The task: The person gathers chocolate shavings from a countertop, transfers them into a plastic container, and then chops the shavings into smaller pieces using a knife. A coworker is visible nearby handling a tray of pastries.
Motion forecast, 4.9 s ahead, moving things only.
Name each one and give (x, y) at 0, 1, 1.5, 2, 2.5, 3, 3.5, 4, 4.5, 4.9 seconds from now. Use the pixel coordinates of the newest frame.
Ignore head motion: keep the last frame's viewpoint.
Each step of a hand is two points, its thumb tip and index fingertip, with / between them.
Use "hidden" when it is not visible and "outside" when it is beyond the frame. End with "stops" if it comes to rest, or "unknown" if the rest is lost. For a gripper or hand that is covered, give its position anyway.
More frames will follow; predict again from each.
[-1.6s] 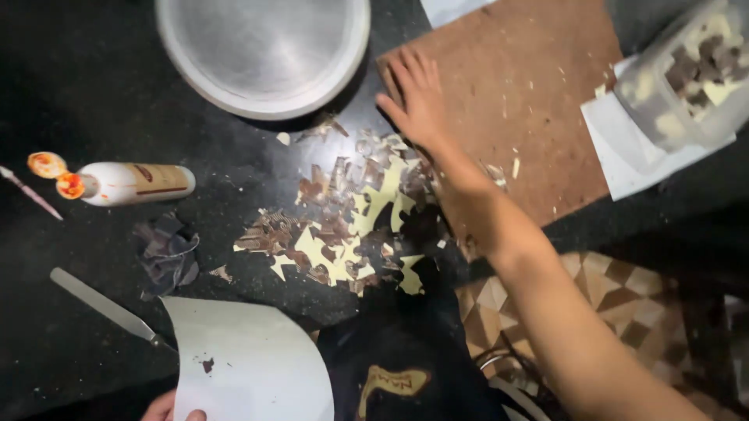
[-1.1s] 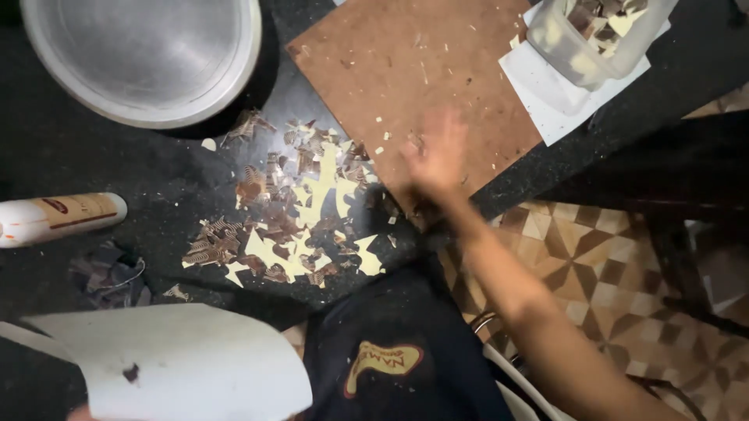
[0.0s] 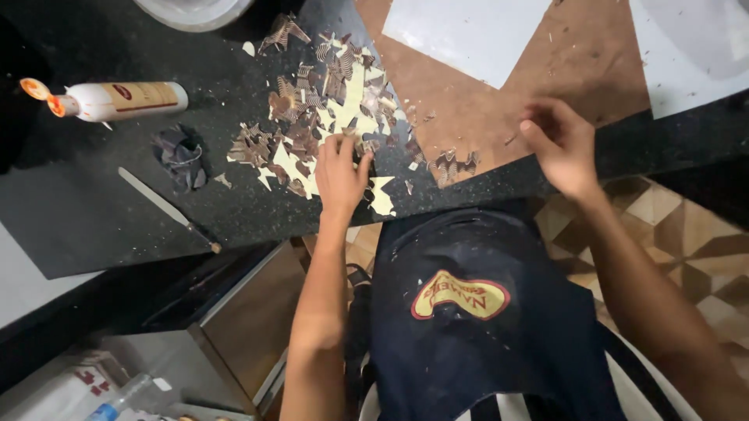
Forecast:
white sheet with a chocolate spot: (462, 29) (462, 29) (462, 29) (462, 29) (462, 29) (462, 29) (462, 29) (462, 29) (462, 29) outside
small striped dark chocolate piece: (363, 149) (393, 178) (286, 194) (285, 230) (292, 223) (288, 229) (283, 224) (315, 188) outside hidden
left hand: (371, 155)/(357, 137) (382, 176)/(382, 169) (288, 202)/(280, 180) (287, 225)/(283, 218) (291, 218)/(294, 206) (280, 218)/(287, 209) (275, 216)/(283, 204) (293, 180)/(322, 163) (353, 176)/(350, 156) (366, 182)/(365, 164)
right hand: (524, 125)/(528, 109) (413, 163)/(408, 165) (386, 147)/(383, 141) (448, 151)/(448, 126) (431, 176)/(432, 164) (377, 129)/(361, 85) (396, 122)/(392, 104) (316, 199)/(321, 193) outside outside

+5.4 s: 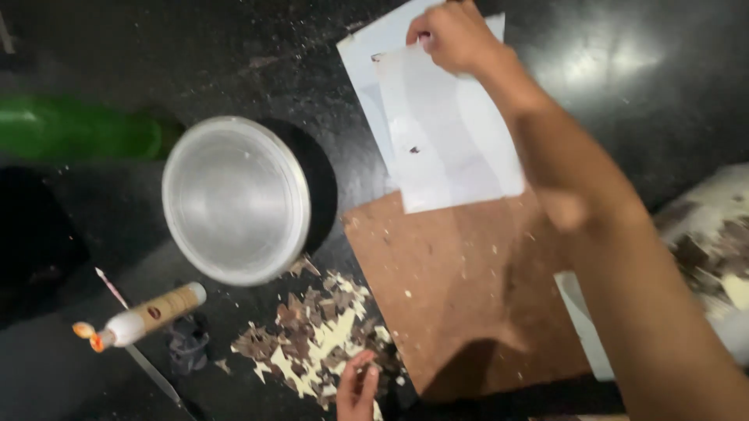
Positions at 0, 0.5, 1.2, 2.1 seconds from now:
white sheet with a chocolate spot: (451, 129) (456, 55) (456, 55) hidden
clear plastic container of chocolate pieces: (708, 257) (708, 257) (727, 106) outside
bunch of white paper sheets: (591, 327) (591, 327) (612, 192) (427, 93)
left hand: (374, 369)/(368, 354) (429, 296)/(421, 283) (607, 167)/(590, 114) (386, 103)/(383, 101)
right hand: (427, 46)/(412, 43) (498, 85)/(508, 54) outside outside

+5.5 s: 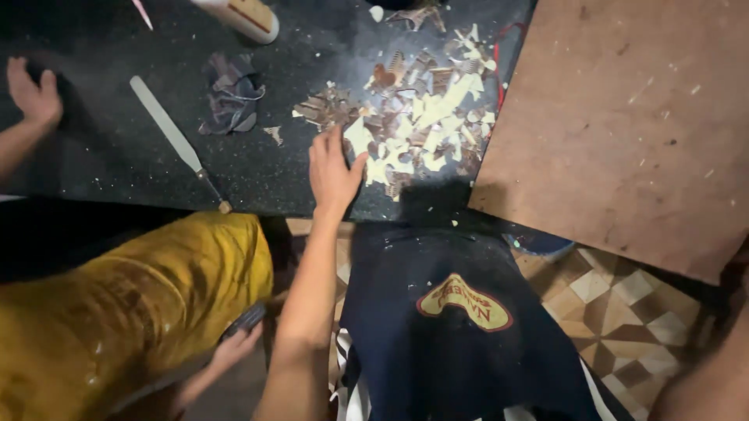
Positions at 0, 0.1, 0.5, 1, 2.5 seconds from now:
brown wooden board: hidden hidden (635, 99) (548, 113) (548, 113)
left hand: (365, 156)/(338, 127) (367, 153)/(346, 127) (358, 169)/(342, 121) (339, 178)/(327, 167) (305, 182)/(311, 174)

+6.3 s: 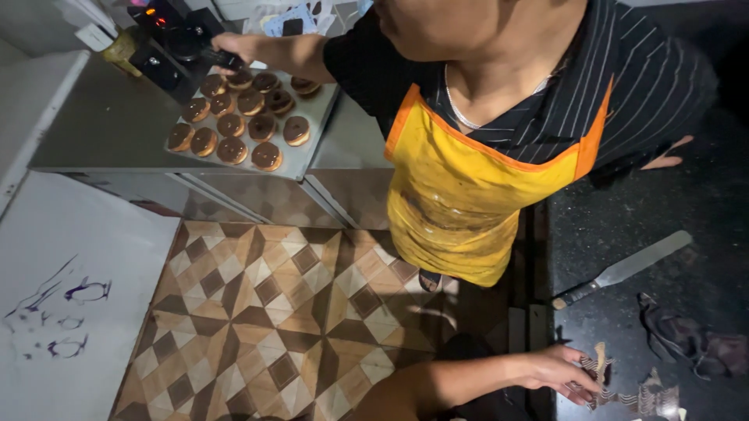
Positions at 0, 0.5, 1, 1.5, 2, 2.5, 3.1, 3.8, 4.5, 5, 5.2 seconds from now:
jagged striped chocolate strip: (597, 372) (600, 378) (592, 355) (604, 347) (573, 296) hidden hidden hidden hidden hidden hidden
large branching white and dark chocolate piece: hidden hidden hidden hidden hidden (585, 264) (542, 245) (551, 238) (625, 224) (622, 227) (618, 223)
left hand: (598, 388)/(600, 383) (600, 395)/(601, 387) (596, 363)/(602, 349) (623, 380)/(614, 363) (591, 321)/(573, 311) (580, 290)/(572, 262) (513, 256)/(513, 249) (546, 268)/(537, 265) (565, 292)/(559, 273) (606, 250)/(611, 226) (583, 226)/(594, 224)

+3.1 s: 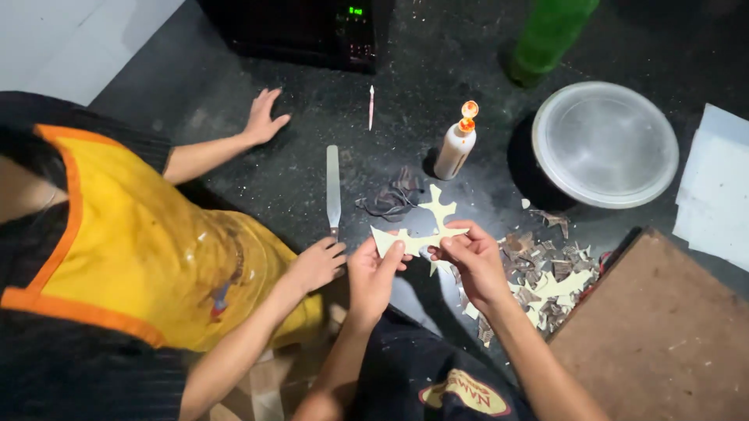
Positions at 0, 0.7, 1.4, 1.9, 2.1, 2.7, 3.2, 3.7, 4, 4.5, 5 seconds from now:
large branching white and dark chocolate piece: (428, 228) (436, 221) (501, 194) (498, 208) (495, 200) (500, 197) (483, 205) (512, 203) (514, 184) (478, 190) (578, 214)
left hand: (401, 245)/(401, 235) (432, 257)/(424, 253) (454, 260)/(448, 242) (485, 231)/(489, 202) (465, 202)/(475, 196) (468, 202)/(469, 188) (407, 246)/(404, 231) (421, 259)/(419, 233) (422, 248)/(419, 218) (414, 264)/(405, 232) (453, 284)/(448, 250)
right hand: (447, 239)/(446, 225) (442, 239)/(440, 238) (508, 220)/(507, 216) (488, 236)/(502, 225) (480, 234)/(491, 220) (528, 214)/(527, 212) (504, 215)/(508, 211) (527, 219)/(532, 216) (526, 200)/(532, 208) (497, 202)/(501, 200) (589, 237)/(590, 235)

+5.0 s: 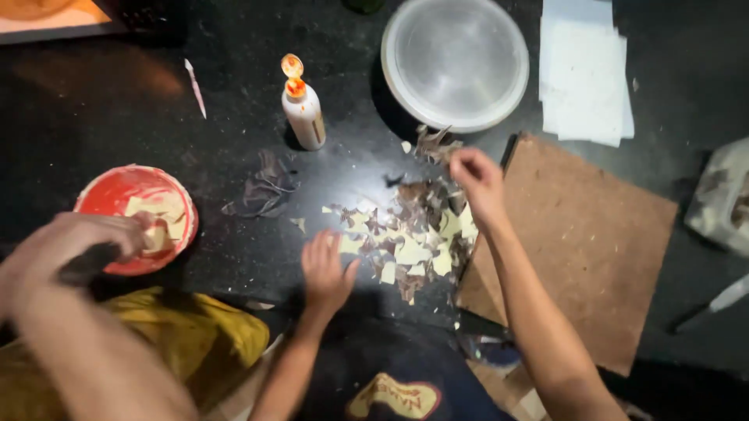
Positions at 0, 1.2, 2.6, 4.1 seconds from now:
jagged two-tone chocolate piece: hidden hidden (329, 220) (285, 191)
left hand: (358, 261)/(337, 232) (364, 292)/(358, 267) (333, 229)/(333, 220) (228, 195)/(289, 157)
right hand: (452, 164)/(452, 162) (385, 242)/(385, 218) (352, 213)/(343, 198) (322, 222)/(308, 205)

